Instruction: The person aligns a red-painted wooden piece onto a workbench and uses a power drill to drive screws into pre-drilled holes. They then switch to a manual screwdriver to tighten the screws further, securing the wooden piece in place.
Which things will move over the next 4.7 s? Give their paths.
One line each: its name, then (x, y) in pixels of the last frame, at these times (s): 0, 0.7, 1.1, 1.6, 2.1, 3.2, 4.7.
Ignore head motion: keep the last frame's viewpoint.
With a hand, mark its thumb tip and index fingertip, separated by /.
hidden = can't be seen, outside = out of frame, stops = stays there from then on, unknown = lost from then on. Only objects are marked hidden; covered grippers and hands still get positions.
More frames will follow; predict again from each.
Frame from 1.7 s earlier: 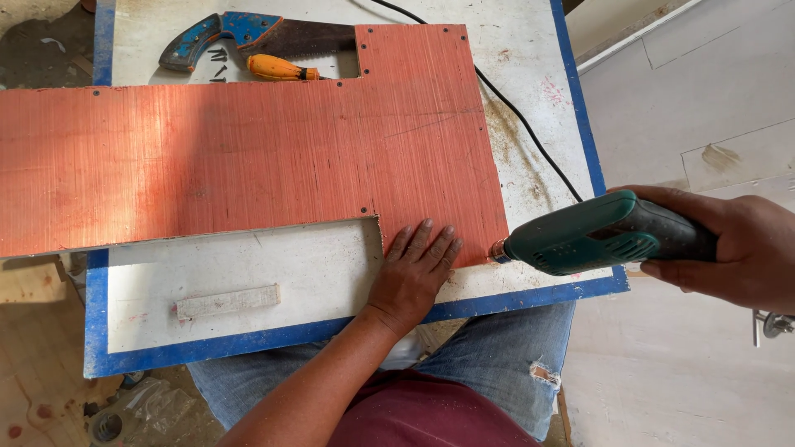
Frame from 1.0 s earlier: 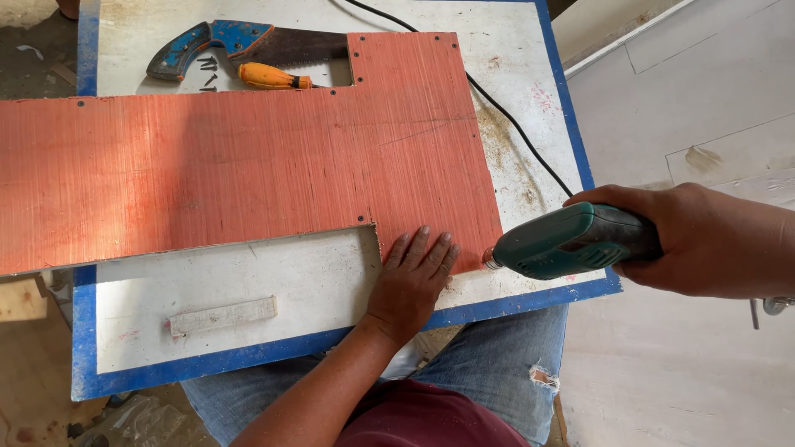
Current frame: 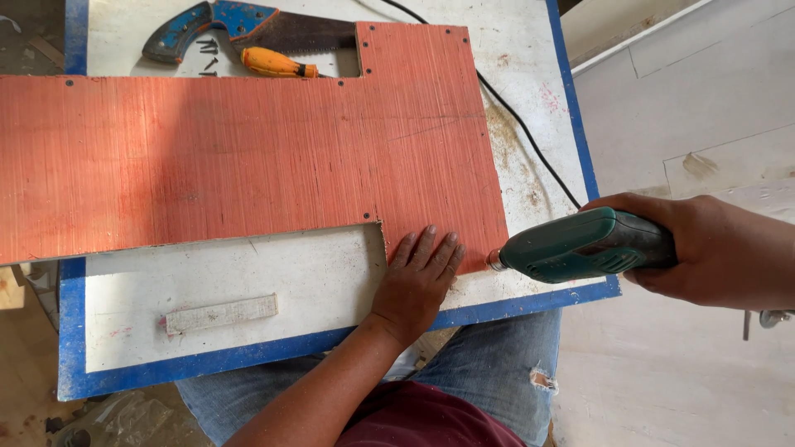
teal corded power drill: (591, 246) (584, 241) (583, 257) (628, 244) (593, 248) (538, 258) (478, 280)
left hand: (445, 274)/(464, 248) (446, 274)/(465, 248) (450, 275)/(465, 248) (449, 276)/(461, 249) (441, 281)/(449, 259) (413, 262)/(440, 258) (413, 250)/(446, 259)
right hand: (633, 276)/(587, 215) (626, 270)/(573, 218) (627, 286)/(574, 225) (674, 294)/(637, 199) (633, 296)/(596, 212) (580, 303)/(540, 216) (527, 306)/(464, 245)

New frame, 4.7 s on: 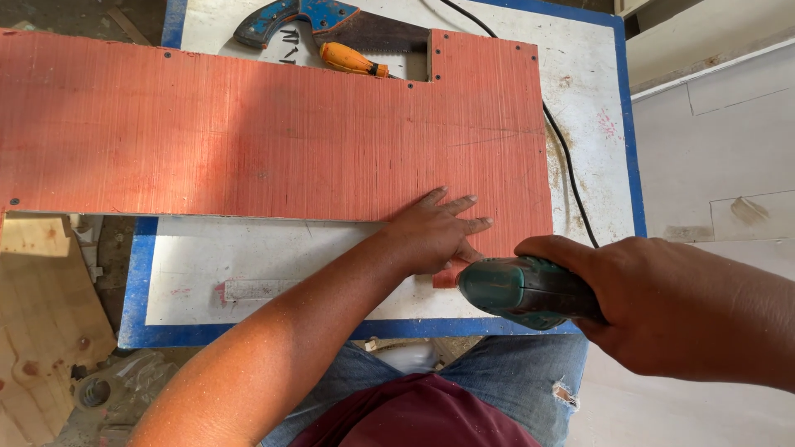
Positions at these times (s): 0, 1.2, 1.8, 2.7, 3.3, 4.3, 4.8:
teal corded power drill: (528, 291) (534, 292) (789, 172) (599, 150) (580, 156) (589, 163) (589, 163)
left hand: (453, 255)/(484, 267) (451, 261)/(465, 275) (448, 265)/(478, 264) (445, 262)/(480, 266) (445, 263)/(479, 265) (442, 265)/(477, 264) (460, 273)/(483, 267)
right hand: (577, 322)/(518, 255) (580, 325)/(517, 250) outside/(772, 200) (610, 187)/(598, 144) (596, 193)/(580, 151) (506, 222)/(497, 193) (493, 230)/(499, 193)

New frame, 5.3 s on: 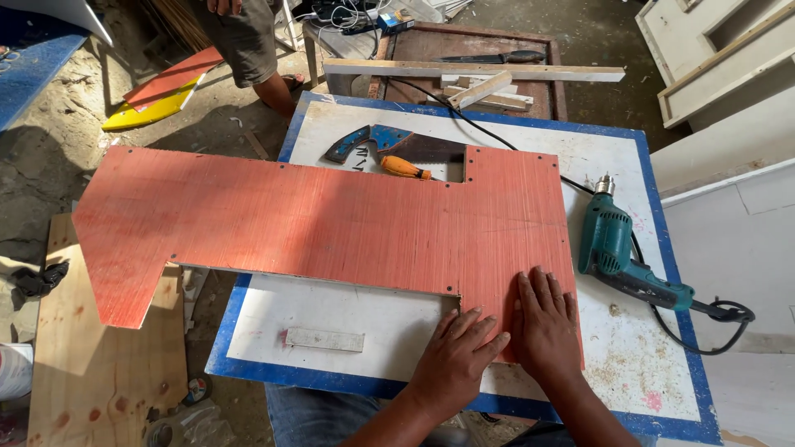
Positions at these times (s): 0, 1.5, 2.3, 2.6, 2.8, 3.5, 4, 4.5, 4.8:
orange-handled screwdriver: (412, 170) (412, 170) (412, 170) (425, 170) (425, 166) (410, 84) (534, 272) (589, 286) (610, 286)
left hand: (481, 352)/(503, 335) (368, 147)/(382, 143) (411, 167)/(422, 175) (411, 171)/(417, 169) (408, 163)/(416, 163) (398, 110)/(398, 108) (531, 273)/(520, 270) (524, 302)/(531, 284) (567, 329)/(567, 325)
right hand: (519, 308)/(522, 275) (520, 309)/(522, 277) (520, 310)/(522, 276) (519, 312)/(521, 278) (521, 311)/(521, 277) (516, 309)/(519, 278) (508, 315)/(539, 272) (556, 297)/(548, 284) (585, 301)/(569, 289)

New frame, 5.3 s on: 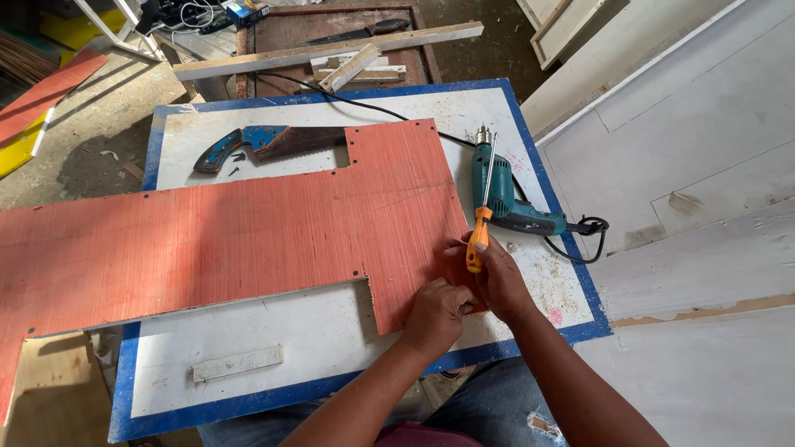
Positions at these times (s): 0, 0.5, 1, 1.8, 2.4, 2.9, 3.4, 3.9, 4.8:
orange-handled screwdriver: (481, 227) (512, 215) (635, 297) (526, 293) (491, 281) (486, 281) (508, 277) (499, 278) (515, 280)
right hand: (479, 245)/(466, 238) (507, 245)/(514, 215) (686, 293)/(713, 272) (561, 279)/(538, 274) (524, 286)/(497, 254) (506, 287)/(491, 254) (499, 269)/(507, 240) (509, 285)/(490, 247) (505, 304)/(502, 306)

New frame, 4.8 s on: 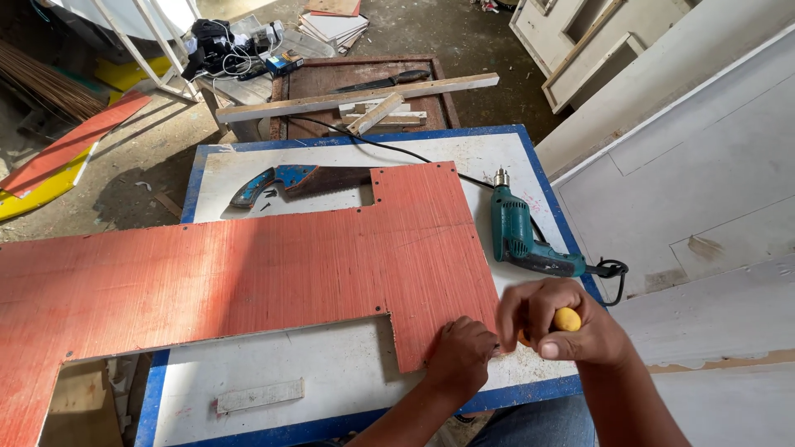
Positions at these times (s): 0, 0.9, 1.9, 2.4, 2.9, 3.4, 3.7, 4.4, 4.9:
orange-handled screwdriver: (554, 324) (561, 337) (545, 303) (537, 301) (532, 305) (528, 307) (535, 327) (528, 304) (523, 316)
right hand: (537, 346)/(532, 347) (553, 343)/(511, 320) (531, 283)/(504, 296) (508, 291)/(515, 305) (524, 299)/(510, 309) (515, 305)/(487, 295) (518, 350)/(476, 312) (517, 316)/(514, 328) (497, 337)/(475, 302)

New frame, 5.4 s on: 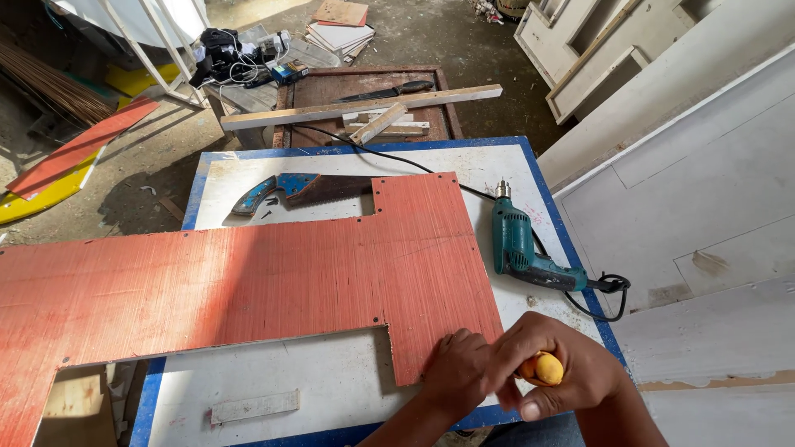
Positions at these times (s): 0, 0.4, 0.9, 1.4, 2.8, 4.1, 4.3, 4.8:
orange-handled screwdriver: (538, 368) (524, 338) (520, 332) (524, 318) (535, 312) (528, 329) (533, 326) (531, 341)
left hand: (475, 370)/(485, 367) (476, 369)/(486, 365) (487, 359)/(498, 354) (487, 363)/(487, 368) (491, 360)/(487, 365) (498, 366)/(492, 364) stops
right hand: (512, 405)/(483, 387) (511, 364)/(491, 353) (496, 349)/(467, 306) (497, 316)/(490, 309) (512, 278)/(507, 262) (503, 312)/(489, 288) (496, 332)/(480, 309) (491, 351)/(472, 333)

